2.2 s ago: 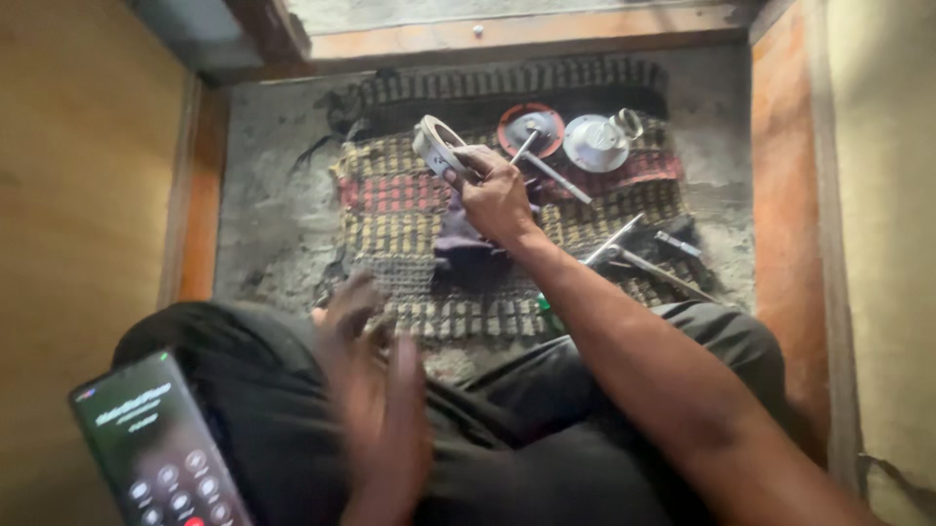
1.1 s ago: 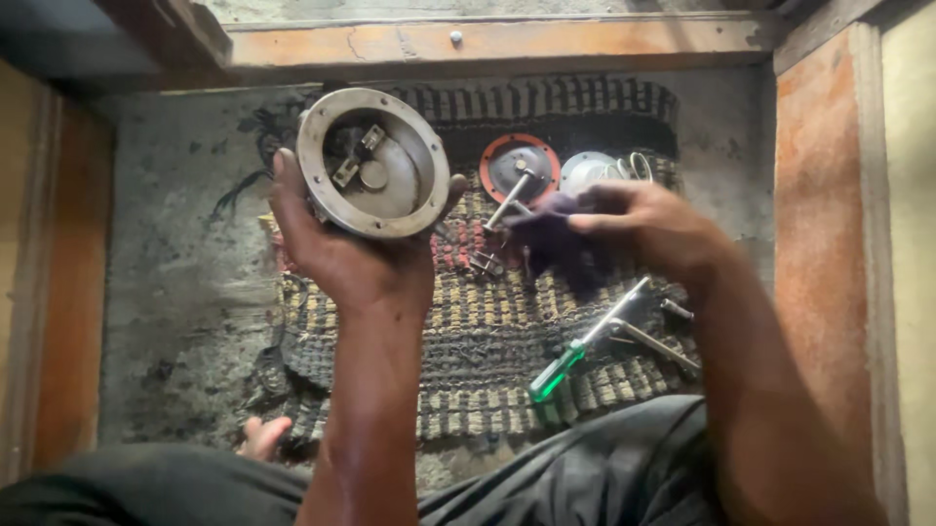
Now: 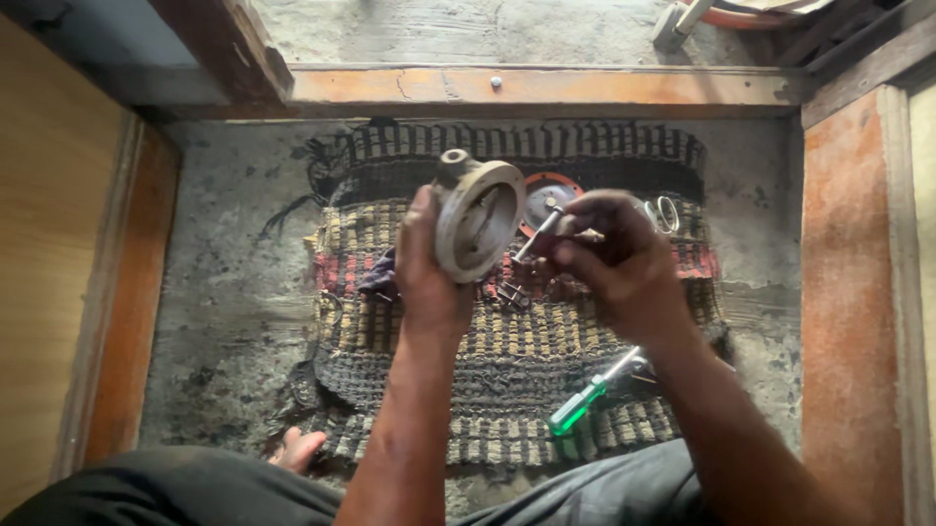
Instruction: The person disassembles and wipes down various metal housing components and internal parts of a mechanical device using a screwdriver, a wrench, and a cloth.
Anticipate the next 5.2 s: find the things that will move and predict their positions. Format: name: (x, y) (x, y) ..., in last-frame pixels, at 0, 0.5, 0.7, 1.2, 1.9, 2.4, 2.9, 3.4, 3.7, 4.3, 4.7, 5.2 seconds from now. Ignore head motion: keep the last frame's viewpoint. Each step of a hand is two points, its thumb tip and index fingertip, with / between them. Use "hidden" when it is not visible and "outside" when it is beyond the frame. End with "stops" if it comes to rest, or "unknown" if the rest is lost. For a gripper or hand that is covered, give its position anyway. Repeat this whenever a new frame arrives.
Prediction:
round metal housing: (477, 216) (505, 218) (512, 221) (480, 208) (434, 170) (474, 197) (468, 208) (479, 214) (479, 212) (471, 212) (472, 208) (465, 216)
green-handled screwdriver: (597, 389) (597, 389) (597, 389) (597, 389) (589, 375) (723, 141) (610, 258) (616, 280) (598, 284) (602, 287) (609, 278) (591, 295)
small pinkish sandpaper piece: (550, 245) (512, 232) (516, 234) (525, 240) (555, 243) (555, 243) hidden hidden hidden hidden hidden hidden
left hand: (418, 197)/(464, 182) (483, 182)/(505, 182) (487, 180)/(512, 190) (431, 170)/(473, 174) (349, 180)/(410, 140) (400, 179)/(451, 147) (413, 199)/(443, 150) (429, 202)/(458, 157) (432, 194)/(455, 149) (418, 193)/(453, 154) (405, 197)/(447, 172) (410, 199)/(452, 175)
right hand: (559, 251)/(565, 218) (518, 252)/(499, 250) (516, 258)/(499, 255) (543, 248)/(526, 240) (613, 359)/(610, 351) (691, 167)/(675, 155) (514, 244)/(520, 231) (519, 231)/(525, 226) (516, 243)/(527, 232) (511, 250)/(516, 246) (520, 236)/(525, 232) (495, 263)/(501, 257)

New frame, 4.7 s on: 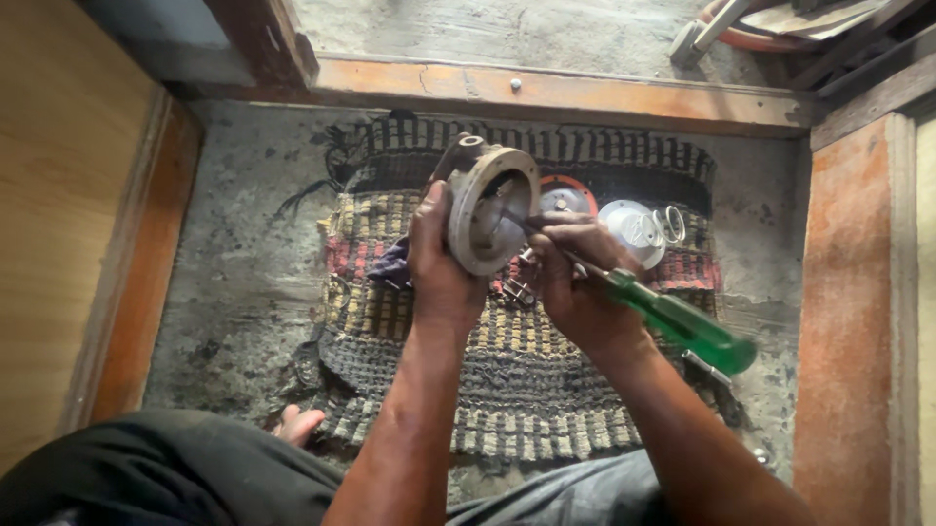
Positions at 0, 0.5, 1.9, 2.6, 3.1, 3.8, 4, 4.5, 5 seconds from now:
round metal housing: (493, 207) (485, 216) (469, 205) (512, 212) (519, 210) (537, 210) (523, 205) (506, 208) (504, 208)
green-handled screwdriver: (626, 286) (608, 302) (686, 263) (612, 319) (606, 304) (739, 191) (775, 191) (707, 217) (677, 253)
left hand: (427, 193)/(470, 170) (432, 195)/(475, 173) (383, 209)/(446, 167) (439, 187)/(502, 173) (469, 185)/(524, 178) (472, 191)/(543, 198) (427, 177)/(538, 181) (436, 172)/(519, 167) (410, 174)/(513, 162)
right hand: (540, 238)/(545, 235) (515, 265)/(522, 258) (574, 231)/(577, 225) (509, 264)/(516, 268) (516, 260)/(514, 268) (640, 187)/(642, 180) (661, 178)/(673, 170) (592, 224)/(611, 207) (577, 245)/(582, 234)

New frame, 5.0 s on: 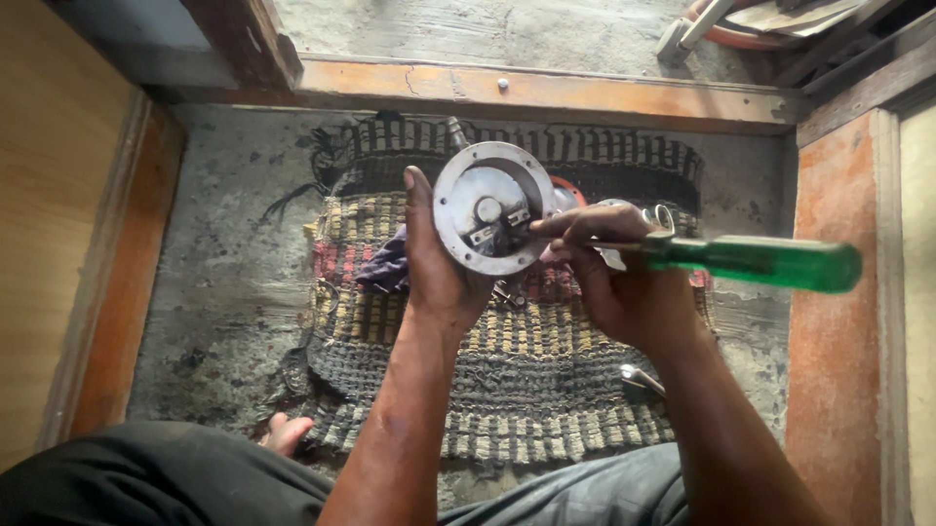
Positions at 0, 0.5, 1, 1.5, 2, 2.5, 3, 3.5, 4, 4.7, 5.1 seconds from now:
round metal housing: (494, 207) (499, 212) (492, 208) (480, 204) (473, 203) (469, 206) (464, 217) (473, 208) stops
green-handled screwdriver: (665, 251) (639, 272) (698, 242) (605, 324) (612, 262) (599, 315) (598, 328) (591, 307) (620, 281) (621, 272) (608, 285)
left hand: (399, 174)/(503, 162) (400, 171)/(505, 165) (399, 172)/(494, 161) (391, 186)/(470, 158) (403, 192)/(465, 157) (397, 200)/(462, 152) (387, 205)/(463, 159) (362, 188)/(446, 161) (349, 190)/(439, 164) (357, 182)/(447, 169) (358, 181)/(447, 171)
right hand: (567, 245)/(572, 234) (550, 246)/(546, 243) (576, 245)/(587, 230) (524, 259)/(524, 271) (525, 260)/(525, 239) (516, 278)/(517, 281) (506, 282)/(521, 286) (508, 273)/(520, 274) (532, 242)/(545, 250) (534, 252)/(545, 256) (522, 256)/(533, 260)

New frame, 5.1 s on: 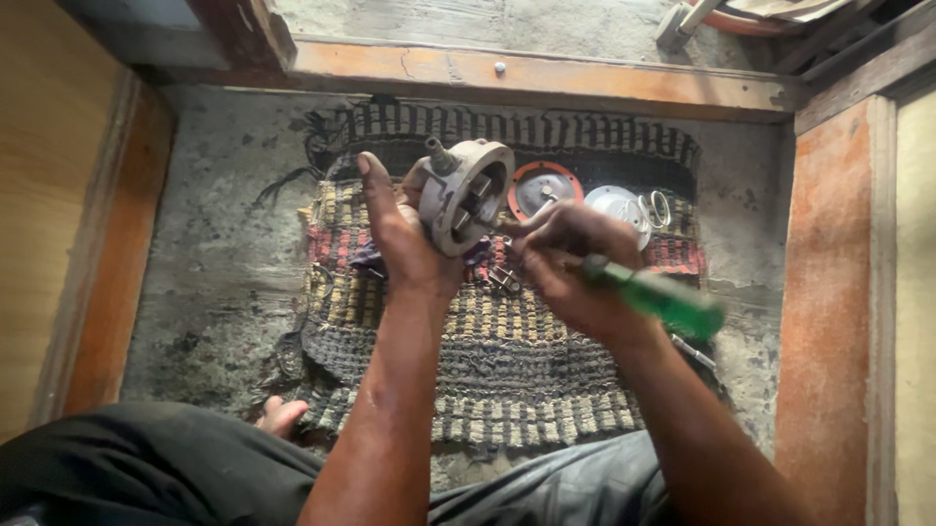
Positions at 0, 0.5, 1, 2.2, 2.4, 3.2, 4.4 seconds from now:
round metal housing: (467, 196) (468, 196) (482, 188) (480, 182) (481, 184) (423, 164) (451, 168)
purple cloth: (367, 257) (367, 257) (367, 257) (367, 257) (367, 257) (367, 257) (446, 248)
green-handled screwdriver: (603, 272) (599, 284) (616, 271) (675, 210) (650, 231) (630, 230) (514, 346)
left hand: (352, 167)/(442, 157) (366, 159)/(448, 151) (429, 154)/(488, 150) (412, 148)/(475, 156) (413, 150)/(474, 155) (371, 171)/(401, 144) (401, 158)/(433, 155)
right hand: (517, 243)/(527, 247) (512, 251)/(526, 256) (526, 249)/(536, 252) (569, 220)/(584, 211) (559, 229)/(566, 228) (562, 261)/(560, 266) (463, 248)/(450, 215)

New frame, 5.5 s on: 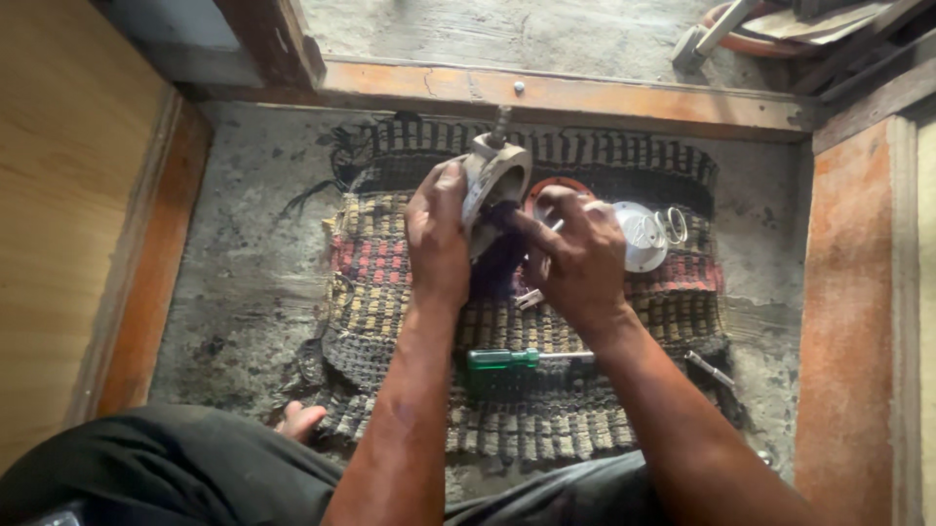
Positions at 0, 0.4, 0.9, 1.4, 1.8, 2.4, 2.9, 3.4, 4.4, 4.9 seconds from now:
round metal housing: (494, 190) (477, 186) (523, 217) (524, 221) (527, 228) (540, 241) (542, 243) (539, 237) (485, 206) (506, 218)
purple cloth: (497, 256) (493, 267) (442, 252) (439, 248) (518, 294) (445, 239) (450, 236) (549, 245) (558, 266) (517, 236)
left hand: (448, 168)/(480, 170) (421, 174)/(449, 159) (512, 198)/(516, 174) (504, 196)/(523, 177) (501, 188)/(529, 193) (500, 181)/(544, 209) (506, 188)/(548, 207) (507, 187)/(543, 209) (425, 190)/(477, 164) (459, 203)/(500, 174)
right hand: (526, 231)/(509, 216) (516, 246)/(502, 237) (544, 215)/(548, 210) (540, 219)/(546, 226) (547, 220)/(561, 223) (554, 213)/(599, 199) (557, 211)/(607, 172) (554, 232)/(612, 186) (595, 236)/(599, 241) (511, 264)/(498, 229)

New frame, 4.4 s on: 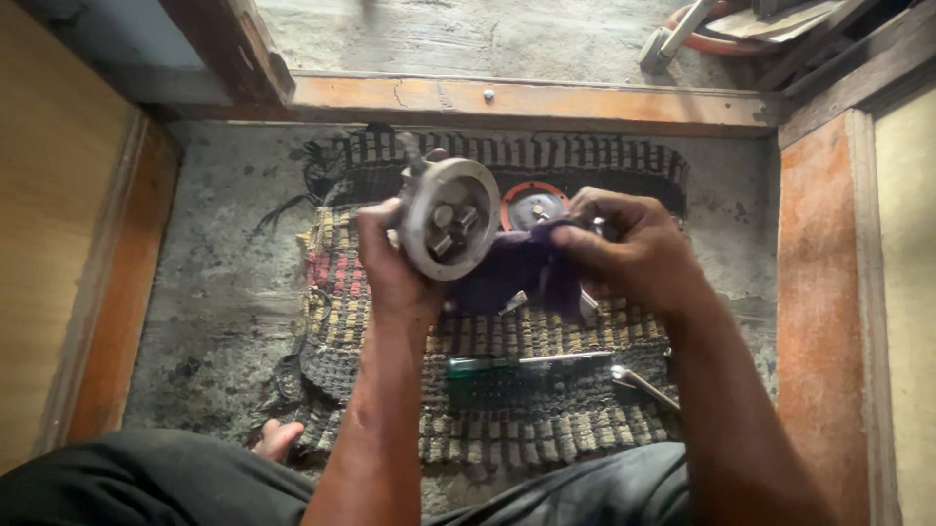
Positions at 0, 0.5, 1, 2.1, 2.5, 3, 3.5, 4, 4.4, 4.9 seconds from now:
round metal housing: (448, 218) (469, 228) (471, 217) (433, 218) (427, 240) (441, 241) stops
purple cloth: (524, 272) (481, 245) (496, 268) (447, 395) stops
small pinkish sandpaper piece: hidden (548, 249) hidden (540, 255) (535, 255) (488, 268) hidden hidden hidden hidden
left hand: (387, 206)/(437, 177) (421, 217)/(460, 185) (446, 187)/(467, 179) (475, 246)/(402, 185) (475, 265)/(403, 206) (480, 274)/(410, 206) (476, 269)/(409, 207) (474, 270)/(415, 206) (473, 255)/(414, 204) (469, 257)/(421, 204)
right hand: (554, 241)/(560, 246) (473, 273)/(459, 240) (502, 244)/(502, 226) (562, 271)/(557, 247) (549, 252)/(537, 250) (502, 233)/(499, 226) (447, 216)/(454, 216) (464, 227)/(471, 230) (454, 231)/(457, 232) (456, 233)/(469, 233)

